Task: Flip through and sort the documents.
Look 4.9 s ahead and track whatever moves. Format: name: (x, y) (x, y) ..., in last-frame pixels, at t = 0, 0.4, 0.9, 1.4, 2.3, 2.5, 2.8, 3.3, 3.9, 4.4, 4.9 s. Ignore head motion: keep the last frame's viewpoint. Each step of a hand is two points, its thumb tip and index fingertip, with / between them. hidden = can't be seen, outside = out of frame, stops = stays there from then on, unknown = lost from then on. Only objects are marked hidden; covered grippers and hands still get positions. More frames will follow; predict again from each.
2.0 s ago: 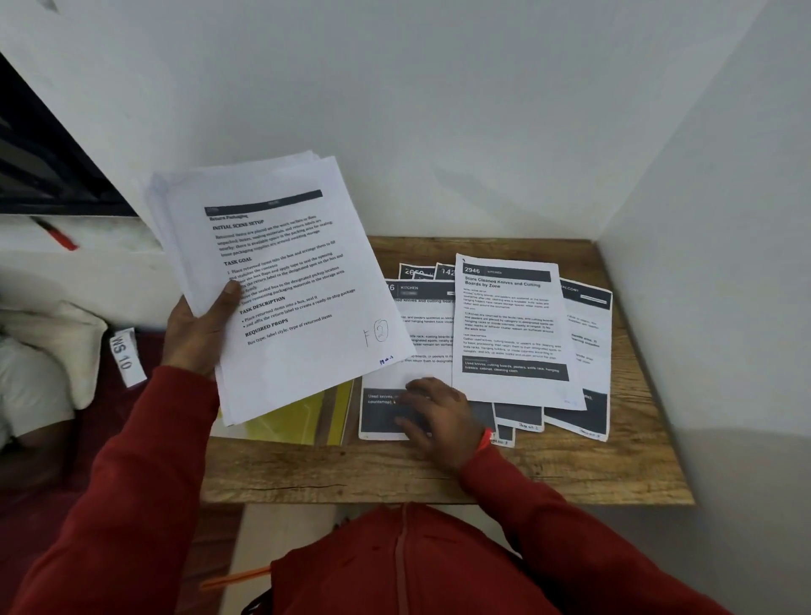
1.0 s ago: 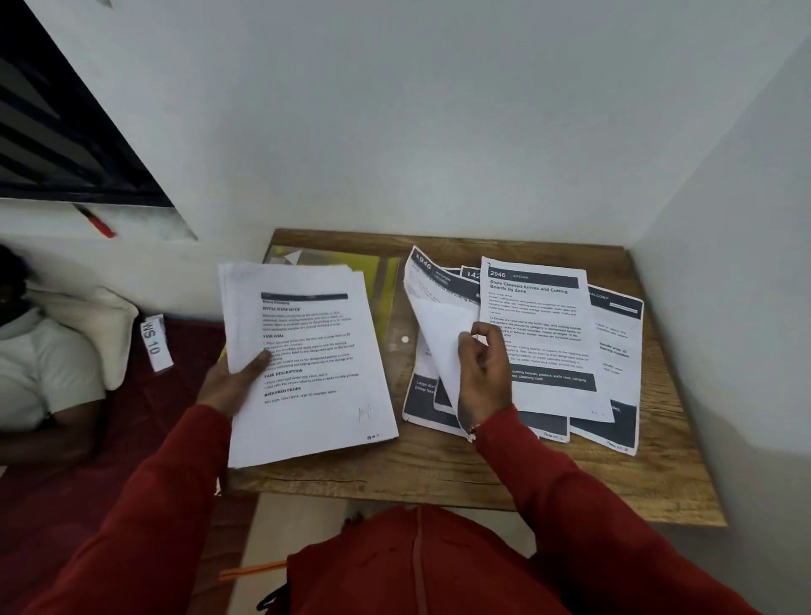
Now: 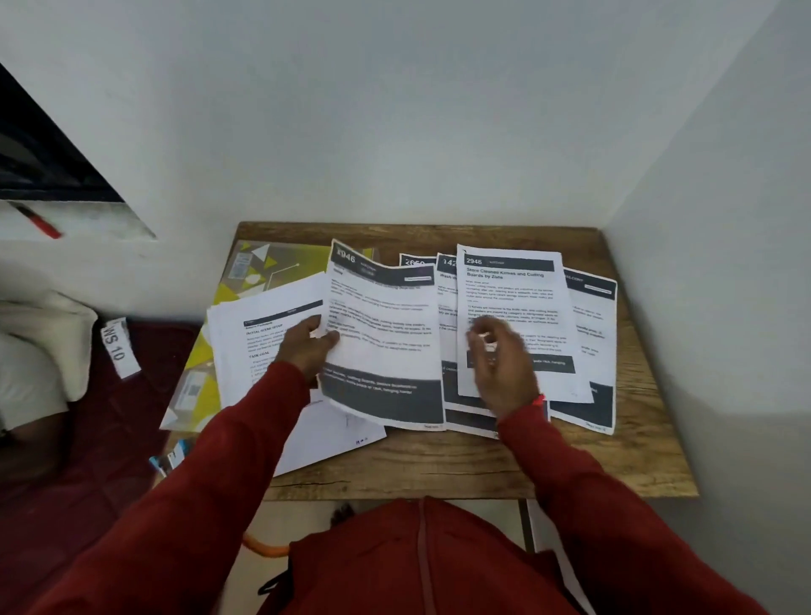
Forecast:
sheet 2946 with wide dark bands: (383, 339) (363, 318) (384, 245) (393, 240) (431, 267) (410, 292) (336, 279) (365, 266) (360, 249) (348, 245) (342, 254)
sheet 2946 with narrow dark bands: (518, 320) (501, 321) (539, 260) (546, 206) (424, 279) (404, 302) (332, 289) (360, 276) hidden hidden hidden
sheet 1426 (wash colander): (475, 412) (475, 412) (475, 412) (475, 412) (475, 412) (475, 412) (502, 340) (507, 340) (591, 260) (659, 185) (627, 215)
left hand: (334, 334)/(333, 323) (315, 332)/(307, 310) (330, 283)/(320, 254) (333, 273)/(328, 247) (378, 277)/(373, 260) (355, 295)/(351, 273) (302, 291)/(294, 266) (326, 284)/(317, 260) (319, 276)/(317, 245) (309, 273)/(299, 241) (303, 283)/(294, 247)
right hand: (471, 334)/(473, 325) (542, 339)/(574, 320) (584, 284)/(583, 278) (603, 249)/(592, 241) (493, 291)/(487, 273) (534, 311)/(523, 301) (537, 352)/(566, 350) (518, 360)/(554, 336) (580, 275)/(572, 263) (610, 236)/(590, 221) (593, 248)/(585, 236)

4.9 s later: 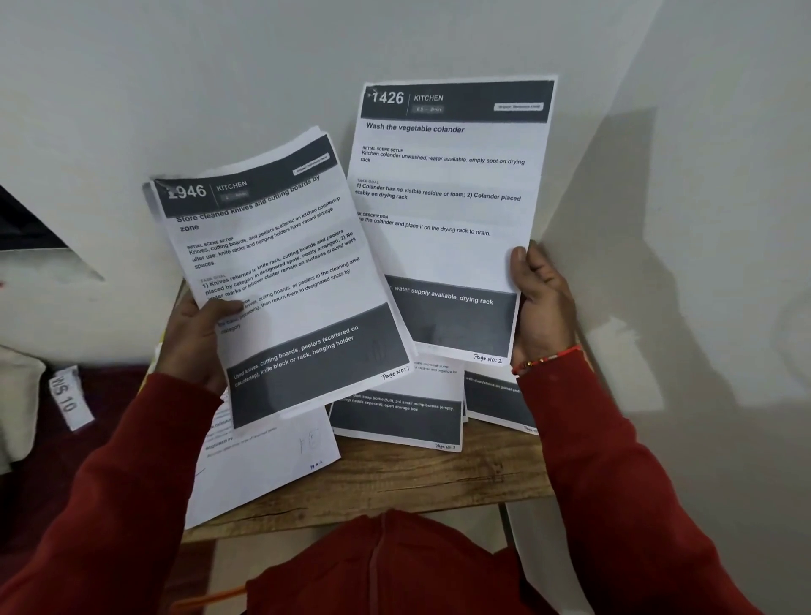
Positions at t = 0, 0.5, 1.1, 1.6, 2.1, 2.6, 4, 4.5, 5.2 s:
sheet 2946 with wide dark bands: (281, 279) (268, 283) (277, 335) (391, 357) (422, 363) (238, 295) (384, 360) (376, 372) (373, 373)
sheet 1426 (wash colander): (446, 218) (467, 268) (466, 337) (471, 347) (494, 347) (426, 332) hidden hidden hidden
sheet 2747 (clean door panel): (497, 393) (497, 393) (497, 393) (497, 393) (497, 393) (497, 393) (514, 219) (460, 180) (457, 203)
sheet 3791 (pump bottles): (399, 406) (399, 406) (399, 406) (409, 427) (417, 448) (243, 327) (401, 440) stops
sheet 2659 (change pillow covers): hidden hidden (371, 281) (319, 265) (246, 241) (155, 212) hidden hidden hidden
left hand: (242, 310)/(233, 276) (232, 316)/(224, 285) (237, 355)/(241, 336) (351, 341)/(351, 337) (383, 340)/(388, 338) (179, 296)/(181, 297) (340, 351)/(342, 346) (331, 335)/(332, 330) (319, 344)/(323, 338)
right hand: (505, 256)/(496, 245) (521, 293)/(509, 285) (512, 348)/(520, 336) (507, 361)/(512, 349) (505, 366)/(509, 355) (472, 343)/(477, 329) (553, 268)/(545, 253) (519, 233)/(500, 229) (519, 225)/(481, 214)

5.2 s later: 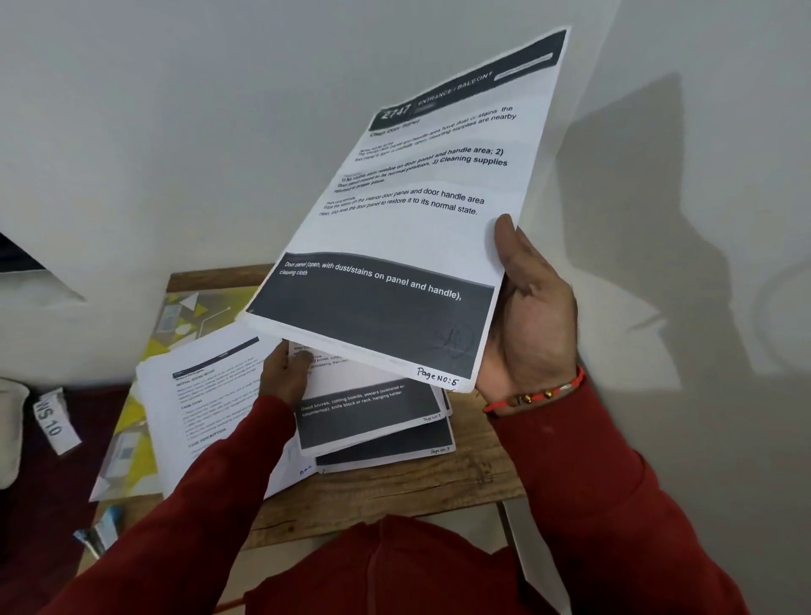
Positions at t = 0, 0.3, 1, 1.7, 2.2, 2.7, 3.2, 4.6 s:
sheet 2946 with wide dark bands: (359, 380) (357, 381) (355, 395) (352, 354) (354, 357) (352, 357) (258, 341) (346, 385)
sheet 2747 (clean door panel): (418, 209) (415, 233) (388, 236) (426, 220) (439, 174) (441, 229) (469, 328) (469, 353)
left hand: (303, 354)/(307, 348) (303, 353)/(310, 349) (301, 349)/(314, 348) (299, 350)/(306, 341) (303, 349)/(307, 339) (301, 352)/(306, 340) (207, 357)/(211, 345) (303, 381)/(309, 376)
right hand: (483, 228)/(449, 219) (484, 228)/(438, 218) (462, 258)/(438, 249) (495, 211)/(475, 188) (510, 204)/(491, 171) (491, 235)/(477, 209) (525, 333)/(525, 318) (405, 389)/(409, 365)

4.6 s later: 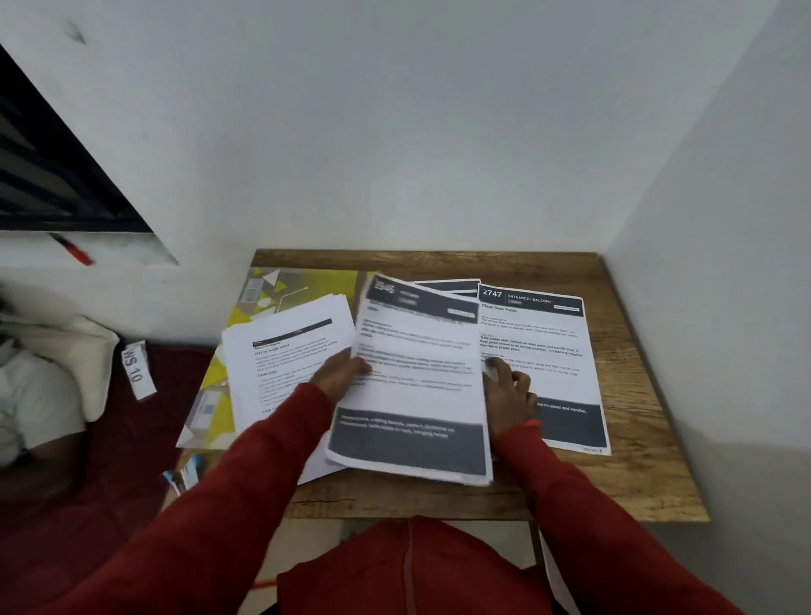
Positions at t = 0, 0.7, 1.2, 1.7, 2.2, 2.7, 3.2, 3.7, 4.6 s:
sheet 2946 with wide dark bands: (416, 378) (433, 377) (424, 357) (360, 283) (347, 280) (359, 266) (343, 267) (357, 295) (372, 305)
sheet 3791 (pump bottles): hidden (405, 312) (410, 290) (435, 283) (462, 277) (487, 304) (503, 272) (476, 341) (528, 394)
sheet 2659 (change pillow covers): hidden (404, 284) (414, 251) (451, 258) (503, 258) (528, 197) (559, 120) (469, 227) (549, 266)
left hand: (377, 368)/(380, 364) (392, 355)/(392, 354) (370, 331)/(374, 322) (310, 302)/(320, 283) (309, 302)/(319, 282) (316, 292)/(331, 266) (308, 294)/(318, 266) (313, 314)/(325, 298) (325, 313)/(332, 297)
right hand: (470, 391)/(475, 367) (480, 398)/(476, 380) (478, 388)/(481, 368) (456, 323)/(447, 314) (513, 279)/(502, 275) (520, 298)/(521, 265) (531, 269)/(531, 228) (528, 340)/(523, 316) (628, 265)/(625, 252)

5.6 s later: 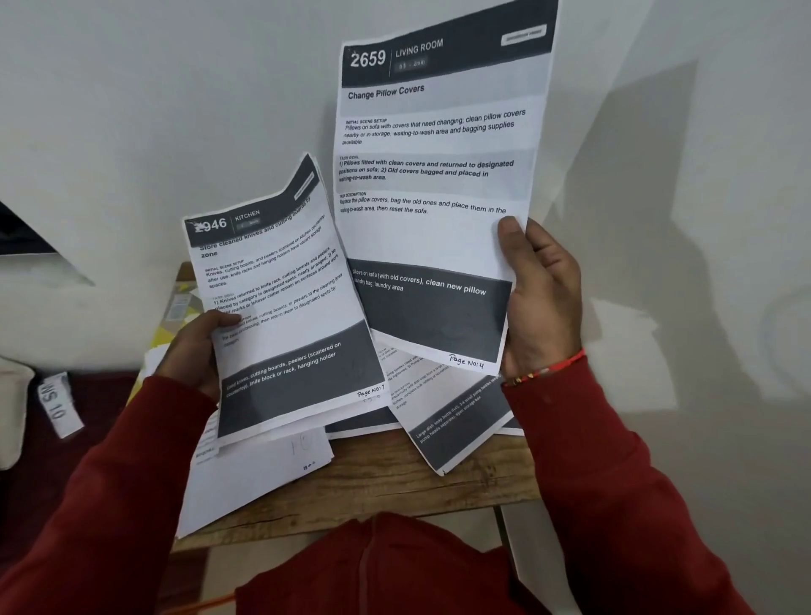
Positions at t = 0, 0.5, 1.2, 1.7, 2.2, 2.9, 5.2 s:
sheet 2946 with wide dark bands: (281, 304) (278, 300) (301, 317) (331, 322) (346, 334) (350, 362) (332, 372)
sheet 2747 (clean door panel): (512, 425) (512, 425) (512, 425) (512, 425) (512, 425) (481, 358) (458, 168)
sheet 3791 (pump bottles): (437, 393) (437, 393) (437, 393) (395, 239) (345, 216) hidden hidden
sheet 2659 (change pillow covers): (437, 184) (444, 208) (441, 375) (437, 331) (428, 369) (396, 401) (396, 401)
left hand: (240, 321)/(250, 299) (239, 321)/(250, 294) (250, 333)/(258, 314) (278, 334)/(284, 322) (291, 342)/(303, 330) (304, 348)/(308, 353) (285, 318)/(290, 311)
right hand: (500, 231)/(482, 223) (515, 241)/(507, 231) (483, 360)/(486, 353) (466, 331)/(461, 324) (409, 340)/(411, 325) (496, 380)/(540, 358) (513, 230)/(488, 213)

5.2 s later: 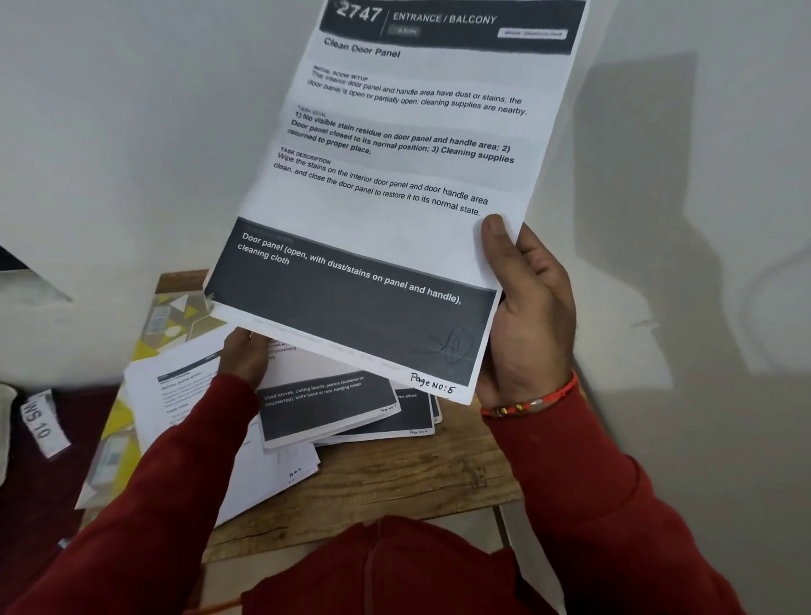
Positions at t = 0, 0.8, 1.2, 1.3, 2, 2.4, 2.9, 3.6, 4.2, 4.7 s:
sheet 2946 with wide dark bands: (317, 380) (294, 385) (264, 359) (256, 347) (254, 336) (316, 363) (292, 371) (230, 379) (385, 346) (434, 338)
sheet 2946 with narrow dark bands: hidden hidden hidden hidden (261, 346) (328, 373) (305, 381) (244, 386) (387, 358) hidden
sheet 2747 (clean door panel): (405, 178) (353, 178) (349, 210) (372, 226) (387, 339) (379, 347) (374, 353) (278, 373) stops
left hand: (265, 328)/(271, 320) (250, 321)/(242, 311) (203, 346)/(214, 329) (195, 351)/(205, 333) (210, 364)/(216, 346) (263, 371)/(267, 359) (244, 379)/(243, 367) (194, 393)/(188, 380) (188, 430)/(154, 416) (194, 432)/(133, 433)
right hand: (482, 233)/(457, 216) (461, 249)/(442, 235) (443, 258)/(428, 247) (456, 268)/(444, 257) (447, 343)/(441, 336) (424, 361)/(415, 355) (413, 355)/(416, 348) (302, 354)/(300, 360) (424, 350)/(426, 337) (472, 344)/(477, 328)

